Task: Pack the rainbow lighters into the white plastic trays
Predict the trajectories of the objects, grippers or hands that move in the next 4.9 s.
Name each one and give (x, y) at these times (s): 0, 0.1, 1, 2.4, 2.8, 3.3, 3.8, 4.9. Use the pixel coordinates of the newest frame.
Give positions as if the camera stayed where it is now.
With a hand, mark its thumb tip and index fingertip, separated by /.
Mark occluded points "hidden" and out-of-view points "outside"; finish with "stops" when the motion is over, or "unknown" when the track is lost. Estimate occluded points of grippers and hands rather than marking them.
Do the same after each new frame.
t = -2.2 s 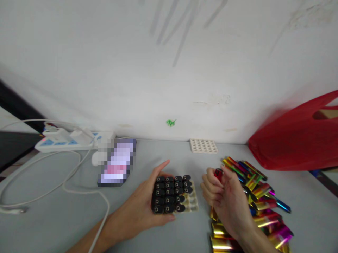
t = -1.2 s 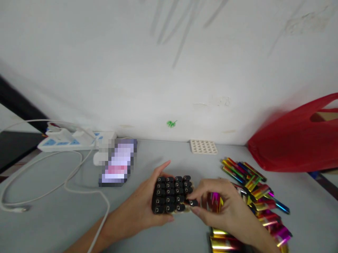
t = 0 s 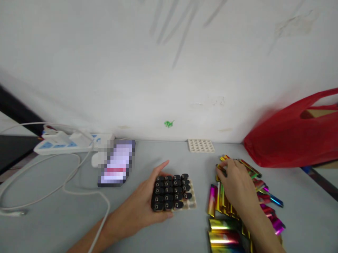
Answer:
white plastic tray filled with lighters: (173, 193) (173, 193) (173, 193) (173, 193) (172, 189) (168, 183) (168, 183) (170, 189)
blue and gold lighter: (222, 169) (218, 168) (206, 170) (205, 176) (208, 181) (186, 193) (182, 188) (184, 199)
left hand: (170, 216)/(168, 163) (171, 216)/(168, 163) (171, 216)/(168, 163) (170, 215)/(168, 163) (169, 206)/(165, 158) (168, 199)/(161, 155) (167, 198)/(161, 154) (166, 210)/(165, 159)
right hand: (219, 167)/(219, 168) (216, 166)/(216, 167) (202, 168)/(200, 172) (206, 162)/(202, 181) (206, 175)/(206, 184) (184, 198)/(183, 191) (184, 191)/(184, 183) (232, 162)/(229, 162)

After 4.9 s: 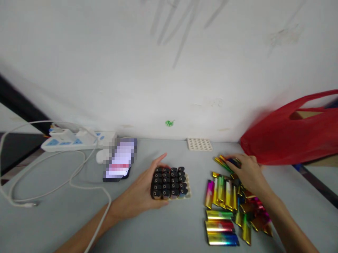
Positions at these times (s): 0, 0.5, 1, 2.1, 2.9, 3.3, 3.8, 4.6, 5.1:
magenta and gold lighter: (232, 162) (216, 157) (204, 165) (207, 174) (192, 172) (191, 175) stops
green and gold lighter: hidden hidden (223, 167) (223, 167) (223, 167) (223, 167) (220, 167) (209, 167) (216, 168)
right hand: (229, 160)/(227, 160) (212, 155)/(210, 156) (200, 159)/(197, 169) (204, 161)/(206, 182) (192, 167)/(191, 166) (192, 174)/(190, 174) (221, 166)/(215, 163) (207, 159)/(206, 164) (214, 156)/(212, 175)

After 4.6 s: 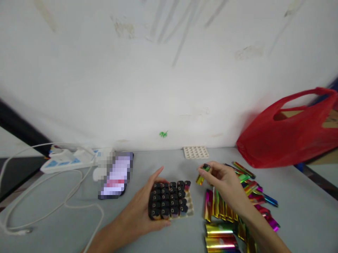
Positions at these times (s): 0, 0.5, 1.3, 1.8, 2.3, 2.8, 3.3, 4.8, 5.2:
green and gold lighter: (203, 174) (208, 175) (204, 178) (202, 178) (206, 177) (207, 178) (195, 181) (188, 189) (187, 189)
blue and gold lighter: (232, 169) (232, 169) (232, 169) (232, 169) (232, 169) (232, 169) (232, 169) (229, 168) (209, 164)
right hand: (200, 167)/(201, 172) (205, 163)/(206, 183) (201, 168)/(206, 189) (201, 166)/(201, 189) (203, 166)/(210, 189) (202, 169)/(211, 190) (194, 172)/(189, 178) (230, 169)/(232, 169) (207, 166)/(206, 164)

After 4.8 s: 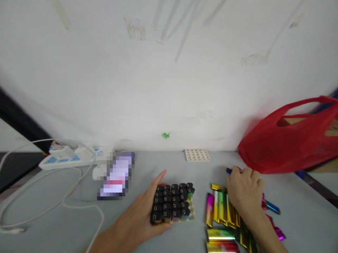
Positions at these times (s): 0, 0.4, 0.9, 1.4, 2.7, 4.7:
blue and gold lighter: (232, 173) (212, 168) (204, 176) (212, 183) (208, 185) (192, 198)
right hand: (233, 175)/(235, 174) (209, 170)/(208, 168) (199, 176)/(193, 173) (208, 171)/(214, 193) (207, 169)/(201, 180) (242, 173)/(252, 180)

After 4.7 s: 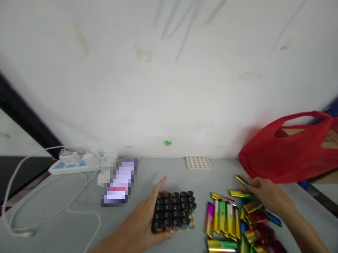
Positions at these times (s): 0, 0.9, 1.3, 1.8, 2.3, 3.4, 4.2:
green and gold lighter: (245, 183) (209, 184) (216, 198) (214, 196) (213, 197) (198, 207) (194, 211)
right hand: (243, 182)/(253, 189) (205, 181)/(204, 188) (215, 181)/(218, 213) (212, 182)/(218, 210) (210, 182)/(216, 210) (196, 201)/(193, 204) (191, 209)/(190, 210)

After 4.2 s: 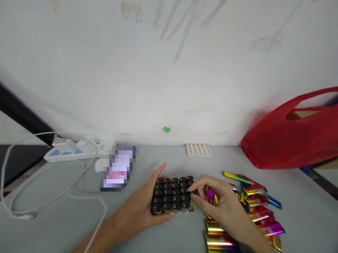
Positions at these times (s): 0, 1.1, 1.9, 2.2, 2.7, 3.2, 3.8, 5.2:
magenta and gold lighter: (210, 198) (210, 198) (210, 198) (209, 202) (198, 201) (198, 200) (206, 178) (216, 184)
right hand: (190, 195)/(189, 195) (193, 199)/(189, 199) (209, 184)/(207, 181) (210, 205)/(214, 188) (199, 197)/(202, 192) (201, 194)/(202, 195) (204, 178)/(200, 174) (214, 171)/(221, 198)

